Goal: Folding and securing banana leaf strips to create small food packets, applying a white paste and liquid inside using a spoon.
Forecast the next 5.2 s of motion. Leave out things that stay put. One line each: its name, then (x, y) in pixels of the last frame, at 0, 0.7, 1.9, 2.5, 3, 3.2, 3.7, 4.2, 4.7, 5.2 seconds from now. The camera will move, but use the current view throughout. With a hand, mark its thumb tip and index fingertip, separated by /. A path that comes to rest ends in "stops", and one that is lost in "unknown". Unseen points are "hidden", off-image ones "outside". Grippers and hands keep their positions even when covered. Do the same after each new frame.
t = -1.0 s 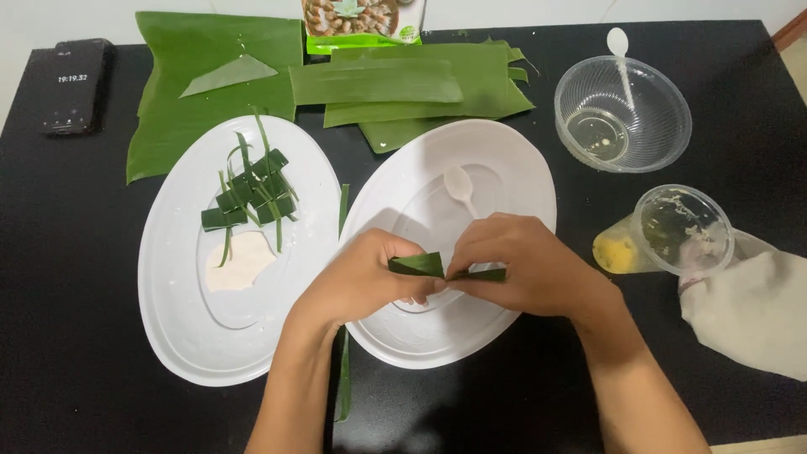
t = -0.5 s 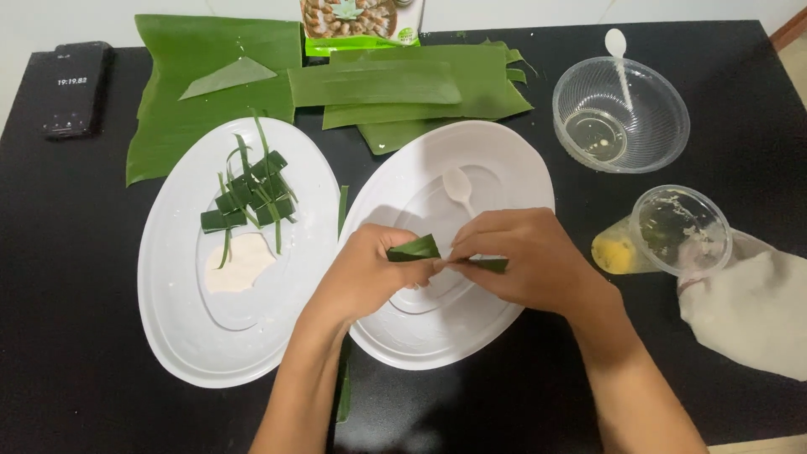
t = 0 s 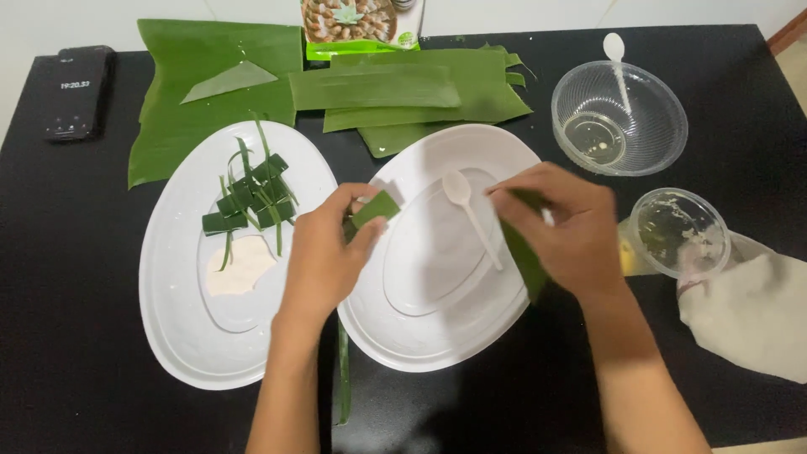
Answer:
banana leaf strip: (525, 250) (413, 210) (446, 289) (442, 291) (444, 273) (448, 269) (450, 286) (449, 277) (468, 279) (474, 270)
small rectangular banana leaf piece: (373, 211) hidden (413, 227) stops
left hand: (378, 223)/(378, 197) (440, 218)/(437, 208) (440, 278)/(449, 276) (440, 274)/(446, 288) (431, 251)/(444, 263) (440, 272)/(442, 277) (444, 294)/(444, 298) (440, 282)/(439, 286) (444, 302)/(444, 300) (440, 290)/(438, 290)
right hand: (491, 195)/(489, 191) (449, 240)/(448, 206) (453, 279)/(448, 285) (456, 277)/(442, 285) (448, 267)/(441, 261) (449, 278)/(445, 267) (455, 289)/(447, 291) (453, 283)/(441, 275) (455, 293)/(445, 290) (453, 289)/(442, 274)

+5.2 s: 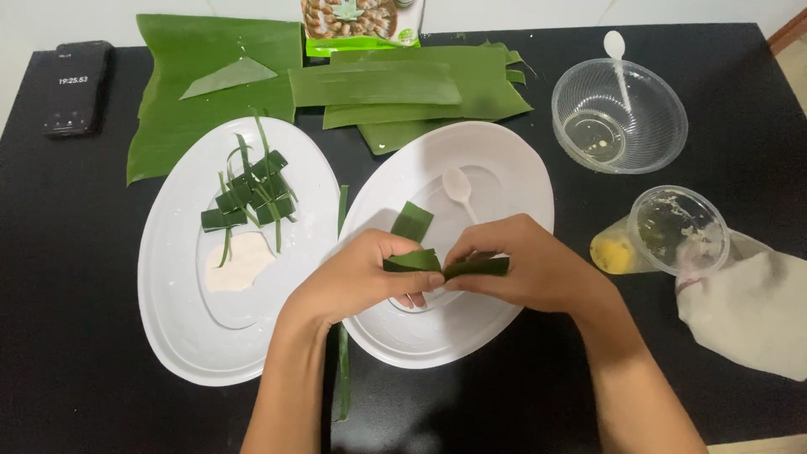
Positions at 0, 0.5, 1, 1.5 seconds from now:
banana leaf strip: (474, 266) (485, 264) (495, 230) (471, 218)
squarish banana leaf piece: (412, 261) (413, 259) (402, 234) (414, 236)
left hand: (440, 285)/(438, 286) (440, 281)/(440, 279) (418, 245)/(431, 238) (412, 210)/(403, 172)
right hand: (453, 285)/(442, 269) (454, 275)/(441, 274) (463, 235)/(458, 226) (484, 195)/(493, 192)

